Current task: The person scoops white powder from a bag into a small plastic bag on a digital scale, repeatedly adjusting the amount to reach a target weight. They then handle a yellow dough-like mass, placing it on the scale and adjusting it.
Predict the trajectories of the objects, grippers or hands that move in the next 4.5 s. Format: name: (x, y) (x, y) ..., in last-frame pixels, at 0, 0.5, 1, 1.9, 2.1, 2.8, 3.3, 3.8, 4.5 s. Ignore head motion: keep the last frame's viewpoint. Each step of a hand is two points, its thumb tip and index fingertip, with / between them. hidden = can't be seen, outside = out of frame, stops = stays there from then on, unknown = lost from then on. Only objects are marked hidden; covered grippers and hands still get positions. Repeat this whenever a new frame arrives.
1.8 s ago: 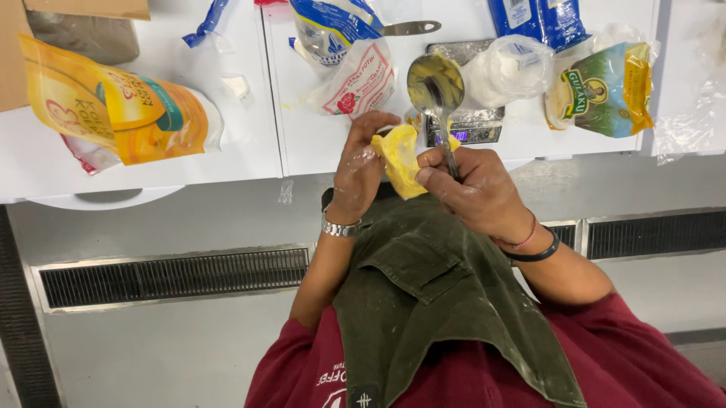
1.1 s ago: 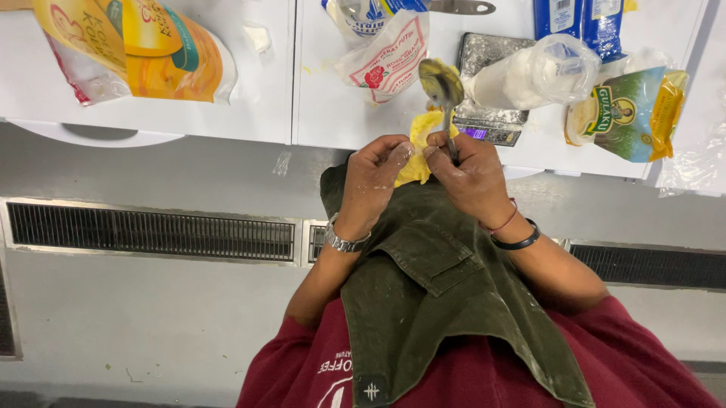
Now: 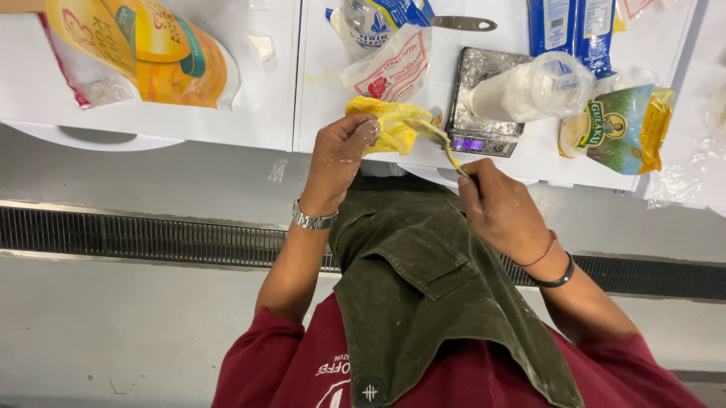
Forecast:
metal spoon: (445, 144) (418, 139) (419, 124) hidden hidden (460, 131) (452, 138) (415, 142) outside
plastic bag coated with yellow dough-like mass: (391, 124) (393, 120) (394, 109) (482, 116) (457, 101) (399, 111) (389, 125) (261, 136) (393, 152)
left hand: (375, 127)/(381, 123) (383, 122)/(388, 119) (390, 122)/(396, 121) (308, 106)/(337, 28) (365, 90)/(418, 47) (370, 89)/(384, 72) (341, 99)/(365, 92) (197, 137)/(231, 107) (371, 144)/(380, 112)
right hand: (461, 180)/(467, 170) (436, 159)/(434, 146) (436, 148)/(434, 133) (522, 169)/(518, 162) (511, 159)/(507, 150) (473, 150)/(475, 132) (460, 157)/(459, 143) (444, 169)/(428, 170) (644, 235)/(632, 224)

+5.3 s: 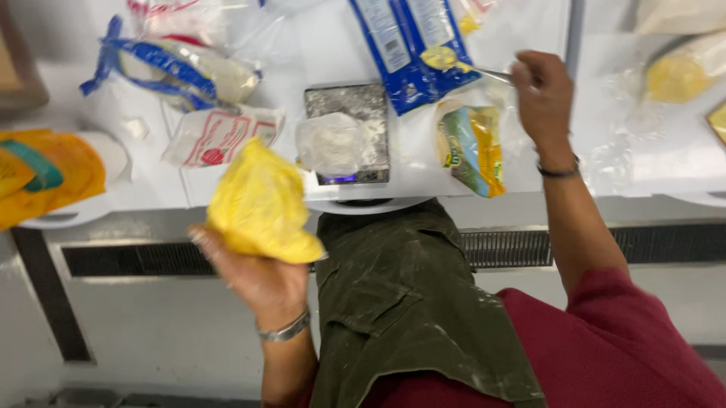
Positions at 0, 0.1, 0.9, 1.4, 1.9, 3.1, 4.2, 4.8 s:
metal spoon: (471, 68) (449, 84) stops
plastic bag coated with yellow dough-like mass: (260, 206) (300, 185) (403, 197) (409, 197) (411, 207) (461, 219) (457, 163) (476, 184)
left hand: (191, 232)/(227, 176) (227, 213)/(265, 164) (345, 187)/(381, 168) (352, 206)/(364, 187) (357, 207)/(364, 202) (409, 242)/(421, 214) (413, 185)/(418, 171) (437, 200)/(442, 193)
right hand: (508, 73)/(510, 67) (509, 126)/(494, 133) (402, 247)/(397, 249) (391, 257)/(388, 237) (395, 252)/(383, 254) (428, 234)/(445, 210) (425, 206)/(424, 179) (435, 204)/(430, 173)

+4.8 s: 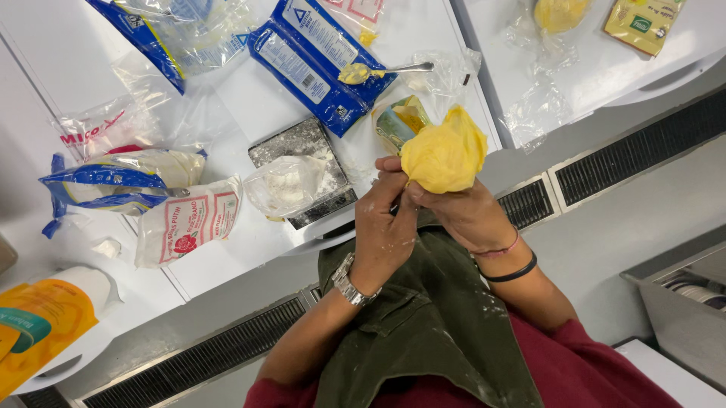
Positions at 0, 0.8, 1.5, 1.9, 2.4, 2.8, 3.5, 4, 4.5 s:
plastic bag coated with yellow dough-like mass: (444, 154) (439, 179) (396, 192) (369, 186) (390, 174) (357, 179) (356, 177) (360, 170) (378, 240)
left hand: (415, 185)/(418, 176) (414, 212)/(427, 207) (412, 256)/(390, 201) (428, 235)/(422, 193) (424, 202)/(434, 159) (401, 211)/(404, 173) (401, 204)/(412, 173) (383, 176)/(406, 169) (385, 258)/(394, 237)
right hand: (414, 189)/(398, 162) (419, 236)/(392, 196) (410, 219)/(389, 205) (400, 233)/(381, 209) (430, 214)/(420, 198) (393, 202)/(395, 196) (391, 192)/(393, 192) (397, 189)/(401, 190) (395, 204)/(375, 203)

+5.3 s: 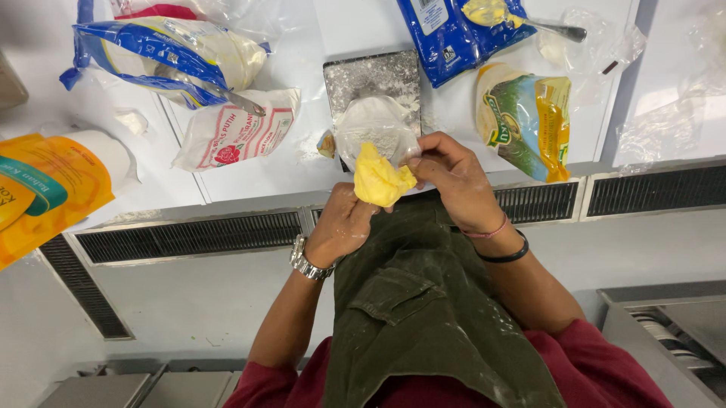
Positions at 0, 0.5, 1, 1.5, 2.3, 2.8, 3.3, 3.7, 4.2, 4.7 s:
plastic bag coated with yellow dough-like mass: (380, 178) (377, 160) (375, 156) (366, 136) (380, 143) (370, 154) (362, 142) (338, 134) (322, 141) (325, 136)
small clear bag of white powder: (374, 127) (368, 122) (362, 122) (362, 123) (386, 162) (368, 157) (349, 154) (336, 157) (320, 163) (332, 149)
left hand: (377, 198)/(386, 206) (363, 186)/(356, 204) (362, 179)/(356, 194) (363, 164)/(349, 171) (361, 154)/(353, 156) (353, 140)/(346, 143) (350, 148)/(352, 136) (325, 145)/(327, 133) (302, 152)/(306, 138) (287, 141)/(291, 130)
right hand: (415, 164)/(409, 154) (396, 135)/(389, 132) (397, 137)/(386, 124) (392, 136)/(385, 130) (389, 162)/(373, 130) (369, 144)/(369, 136) (362, 154)/(343, 126) (344, 138)/(357, 130) (342, 143)/(347, 139) (369, 126)/(360, 93)

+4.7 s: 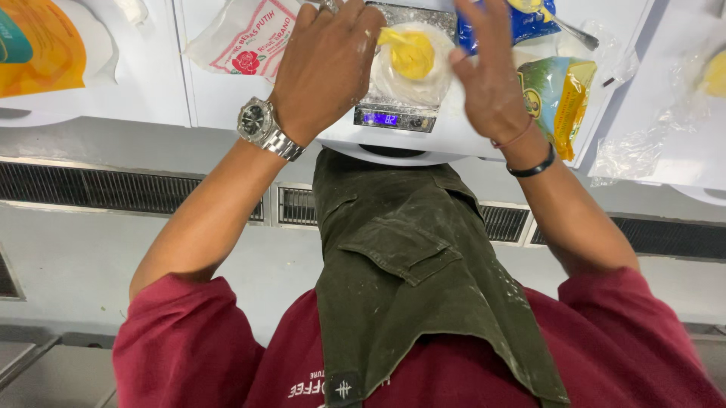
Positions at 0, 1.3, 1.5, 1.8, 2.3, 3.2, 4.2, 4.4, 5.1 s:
plastic bag coated with yellow dough-like mass: (408, 51) (414, 51) (415, 46) (401, 47) (413, 47) (400, 45) (335, 43) (286, 89) (277, 107)
small clear bag of white powder: (411, 68) (414, 66) (412, 65) (401, 64) (413, 57) (398, 66) (420, 53) stops
left hand: (363, 47)/(374, 33) (401, 44)/(403, 45) (398, 39)/(399, 41) (386, 37)/(386, 39) (392, 41)/(398, 36) (378, 39)/(378, 43) (283, 65)/(300, 78) (250, 115)/(273, 107) (236, 123)/(253, 107)
right hand: (455, 54)/(456, 16) (402, 74)/(403, 39) (404, 64)/(396, 37) (413, 64)/(389, 26) (403, 70)/(397, 27) (405, 55)/(393, 16) (441, 63)/(421, 23) (513, 53)/(476, 26) (535, 126)/(518, 105)

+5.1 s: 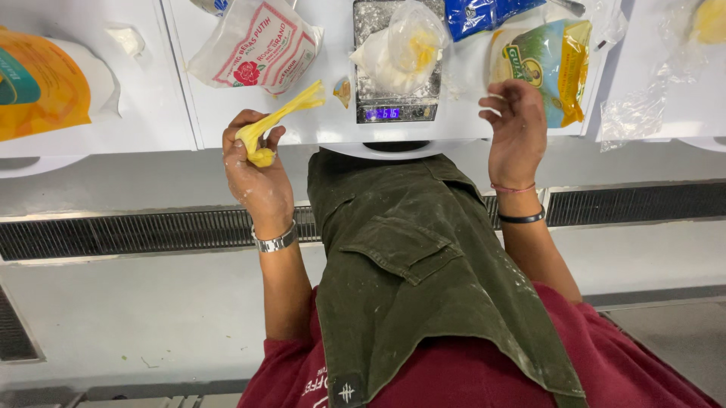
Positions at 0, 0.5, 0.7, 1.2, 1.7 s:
plastic bag coated with yellow dough-like mass: (272, 122) (412, 146) (451, 137) (464, 159) (625, 2)
left hand: (236, 142)/(250, 126) (363, 149)/(384, 142) (397, 155)/(417, 151) (442, 134)/(452, 129) (440, 118)/(446, 118)
right hand: (523, 102)/(504, 85) (415, 162)/(403, 138) (436, 144)/(428, 132) (470, 169)/(476, 133) (583, 29)/(590, 28)

